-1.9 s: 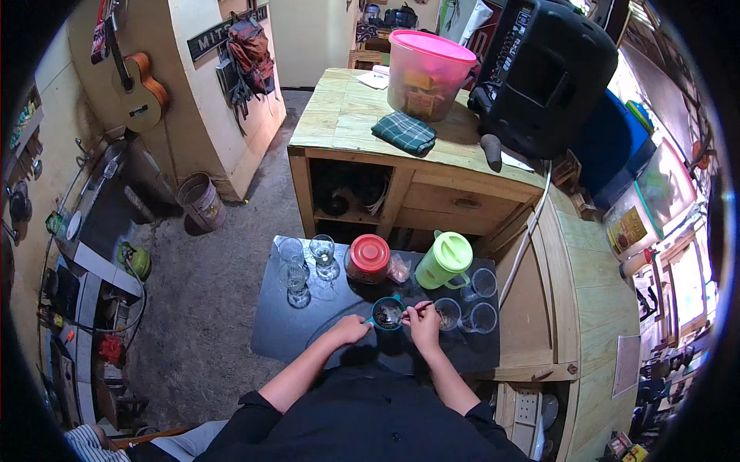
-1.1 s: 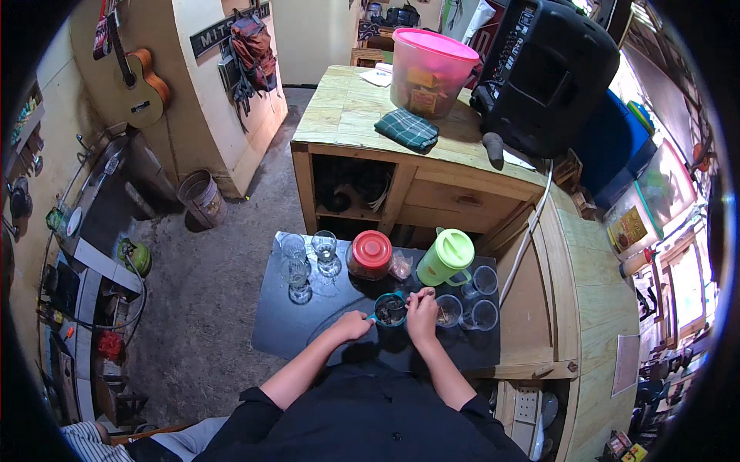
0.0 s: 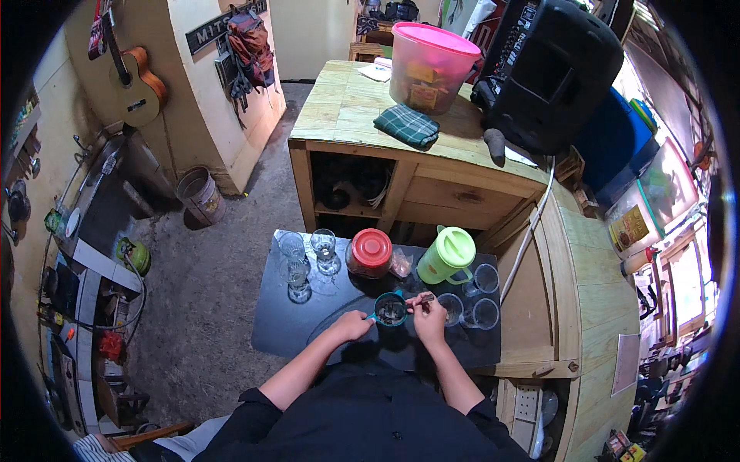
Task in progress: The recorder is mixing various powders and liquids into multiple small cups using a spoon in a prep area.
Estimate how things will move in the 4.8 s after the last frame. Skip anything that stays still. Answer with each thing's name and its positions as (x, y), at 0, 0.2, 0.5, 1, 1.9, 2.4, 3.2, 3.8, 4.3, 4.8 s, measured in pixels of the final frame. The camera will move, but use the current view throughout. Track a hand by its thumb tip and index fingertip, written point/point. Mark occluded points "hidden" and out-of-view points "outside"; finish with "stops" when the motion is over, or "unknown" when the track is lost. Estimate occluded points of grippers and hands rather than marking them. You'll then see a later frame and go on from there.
right hand: (417, 301)/(416, 301) (417, 305)/(415, 304) (414, 300)/(412, 298) (415, 304)/(413, 302) (414, 309)/(412, 305) (413, 300)/(417, 299) (407, 313)/(411, 311) (413, 308)/(414, 309) (411, 299)/(411, 301) (413, 300)/(412, 300)

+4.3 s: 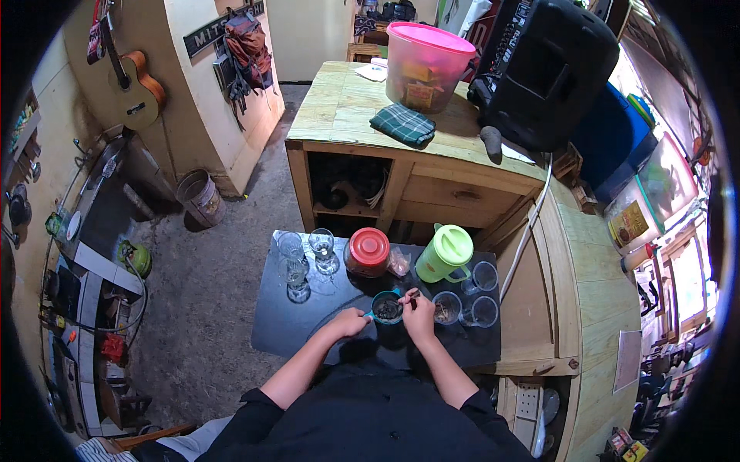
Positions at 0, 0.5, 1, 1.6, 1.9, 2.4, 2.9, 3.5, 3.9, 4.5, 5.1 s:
right hand: (408, 297)/(408, 299) (410, 298)/(409, 298) (411, 298)/(410, 298) (404, 310)/(402, 309) (405, 314)/(402, 312) (411, 304)/(412, 305) (402, 300)/(408, 298) (398, 306)/(403, 304) (400, 306)/(405, 304) (411, 325)/(409, 320) (411, 320)/(410, 316)

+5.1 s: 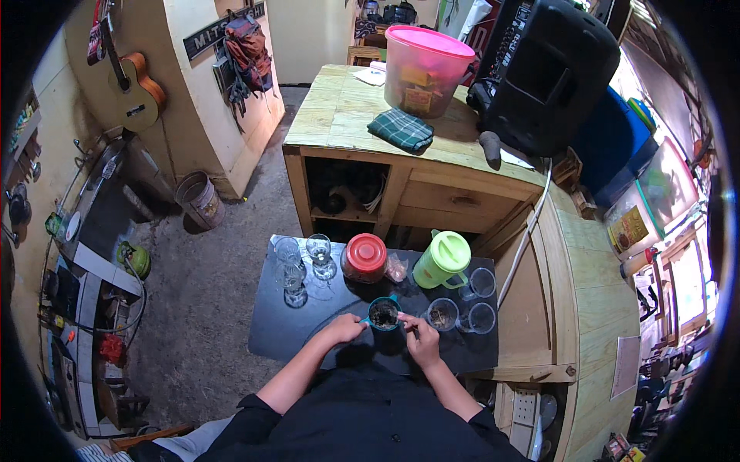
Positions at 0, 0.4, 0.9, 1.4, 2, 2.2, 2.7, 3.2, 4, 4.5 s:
metal spoon with dark handle: (399, 320) (384, 323) (387, 318) (387, 321) (392, 326) (391, 326) (388, 326) (392, 323) (402, 306) (401, 307)
right hand: (408, 327)/(407, 323) (388, 341)/(385, 335) (391, 335)/(389, 329) (392, 336)/(390, 332) (400, 343)/(398, 338) (397, 342)/(396, 337) (391, 334)/(396, 332) (396, 328)/(399, 327) (411, 301)/(410, 297) (412, 301)/(411, 299)

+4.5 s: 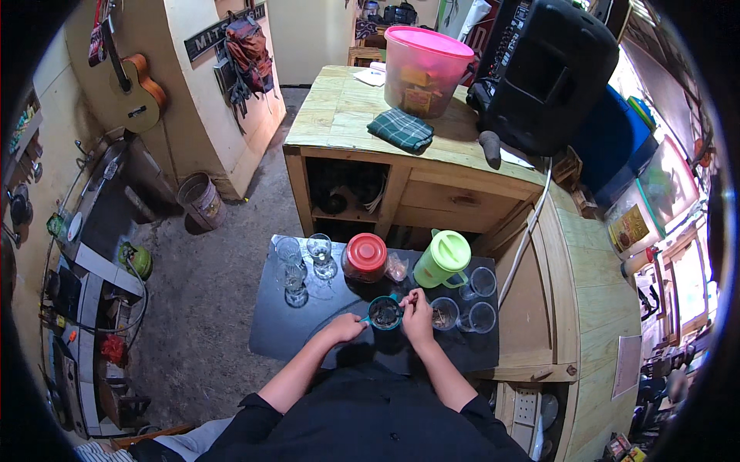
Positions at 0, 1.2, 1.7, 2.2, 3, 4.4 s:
metal spoon with dark handle: (401, 306) (397, 313) (406, 313) (402, 314) (388, 316) (399, 321)
right hand: (412, 301)/(411, 298) (413, 310)/(410, 309) (413, 310)/(415, 310) (410, 311)/(412, 312) (390, 335)/(391, 331) (402, 322)/(405, 325)

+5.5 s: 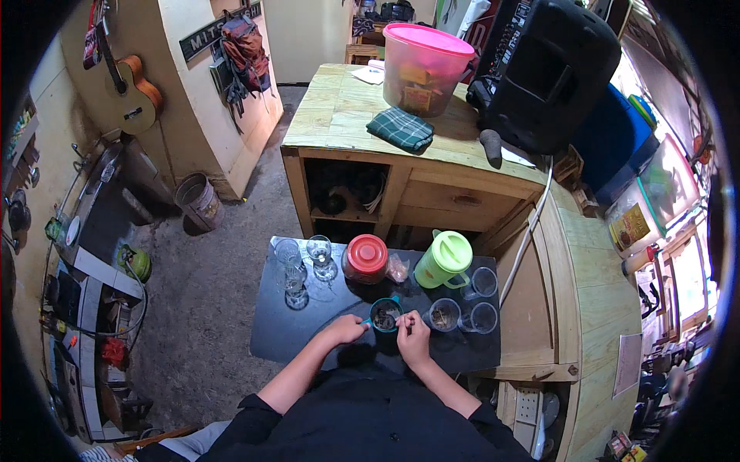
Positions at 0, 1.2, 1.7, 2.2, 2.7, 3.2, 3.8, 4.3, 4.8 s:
right hand: (406, 317)/(407, 321) (413, 305)/(416, 306) (412, 310)/(415, 307) (399, 320)/(396, 316) (408, 307)/(414, 308) (404, 308)/(410, 308) (406, 307)/(411, 305) (406, 309)/(411, 309) (407, 301)/(409, 302)

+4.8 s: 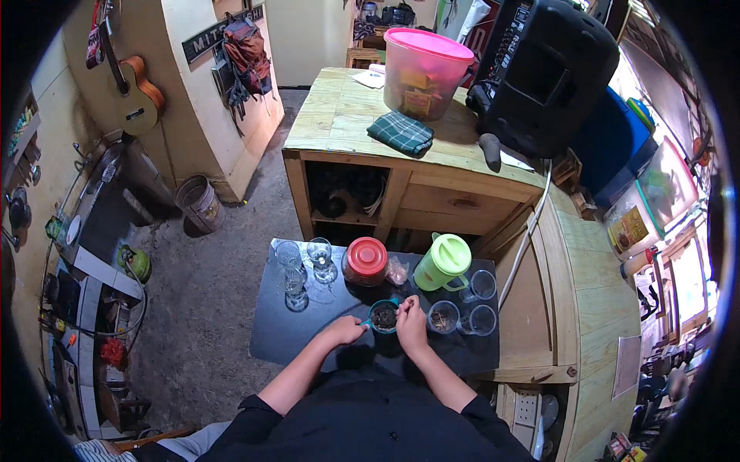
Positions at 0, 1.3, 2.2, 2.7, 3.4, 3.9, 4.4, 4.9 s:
right hand: (404, 303)/(407, 304) (407, 302)/(409, 302) (406, 302)/(407, 303) (402, 320)/(397, 318) (409, 303)/(414, 303) (403, 307)/(409, 307) (403, 308)/(407, 310) (408, 312)/(411, 309)

